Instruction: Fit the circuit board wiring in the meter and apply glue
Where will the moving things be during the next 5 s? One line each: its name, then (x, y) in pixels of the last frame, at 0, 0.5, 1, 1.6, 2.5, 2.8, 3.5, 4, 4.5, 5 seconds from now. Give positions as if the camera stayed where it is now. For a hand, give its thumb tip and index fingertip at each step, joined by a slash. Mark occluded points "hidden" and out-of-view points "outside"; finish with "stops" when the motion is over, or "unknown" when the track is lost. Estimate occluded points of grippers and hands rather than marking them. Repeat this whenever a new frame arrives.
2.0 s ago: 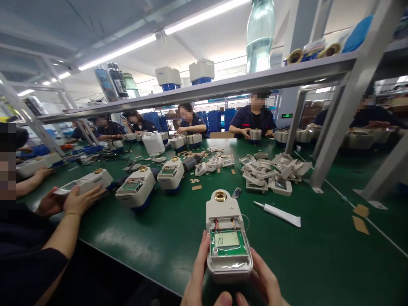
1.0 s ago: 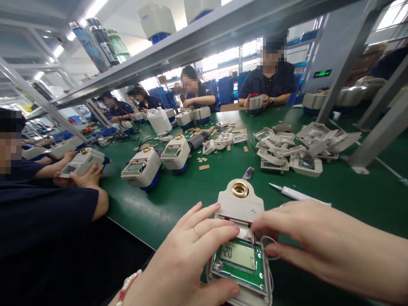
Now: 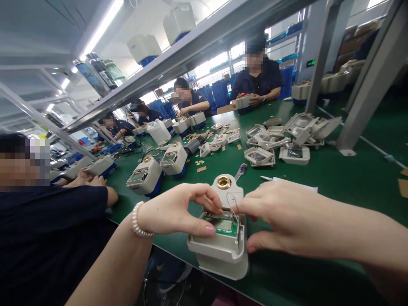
green circuit board with LCD and wires: (220, 225) (214, 225) (216, 226) (213, 233) (217, 234) (220, 237) (223, 241) (220, 239) stops
left hand: (216, 236)/(223, 211) (205, 256)/(207, 224) (196, 244)/(210, 234) (201, 265)/(208, 250) (216, 264)/(201, 216) (213, 266)/(197, 217) (243, 290)/(243, 282) (226, 278)/(244, 282) (229, 283)/(241, 274) (227, 279)/(241, 269)
right hand: (248, 246)/(245, 225) (235, 245)/(234, 223) (237, 237)/(237, 222) (231, 234)/(233, 226) (237, 225)/(236, 224) (245, 228)/(239, 224) (248, 249)/(243, 250) (248, 258)/(243, 257) (250, 256)/(250, 261) (251, 258)/(250, 264)

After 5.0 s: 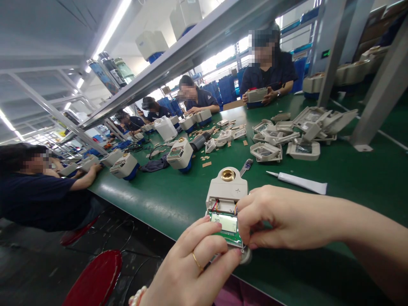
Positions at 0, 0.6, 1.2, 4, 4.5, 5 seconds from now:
beige water meter with brass ring: (227, 211) (227, 211) (228, 212) (223, 202) (222, 203) (224, 208)
right hand: (253, 245)/(251, 250) (253, 244)/(251, 248) (249, 239)/(250, 237) (249, 230)/(241, 228) (249, 229)/(236, 227) (245, 240)/(236, 214)

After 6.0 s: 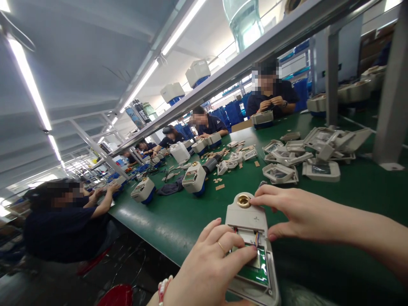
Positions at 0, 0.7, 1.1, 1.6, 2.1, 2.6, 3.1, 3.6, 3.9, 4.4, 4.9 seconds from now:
left hand: outside/(258, 254) (262, 301)/(260, 273) (260, 305)/(242, 269) (237, 255)/(233, 248) (247, 277)/(234, 242) (232, 271)/(232, 242) (236, 258)/(231, 241) (236, 282)/(235, 259) (237, 272)/(235, 254) (253, 260)/(258, 250) (262, 263)/(243, 273)
right hand: (267, 239)/(248, 207) (266, 239)/(251, 216) (266, 237)/(251, 215) (266, 238)/(251, 216) (266, 239)/(252, 217) (266, 239)/(252, 217) (265, 238)/(253, 219) (266, 238)/(250, 217) (266, 236)/(252, 218) (267, 238)/(250, 218) (270, 235)/(248, 217)

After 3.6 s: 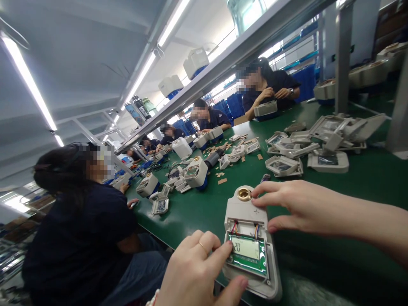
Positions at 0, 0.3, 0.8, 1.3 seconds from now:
beige water meter with brass ring: (249, 236) (249, 236) (248, 232) (246, 228)
green circuit board with LCD and wires: (247, 251) (247, 251) (256, 254) (250, 249)
left hand: (236, 273)/(236, 250) (237, 263)/(236, 246) (253, 252)/(258, 242) (261, 256)/(243, 265)

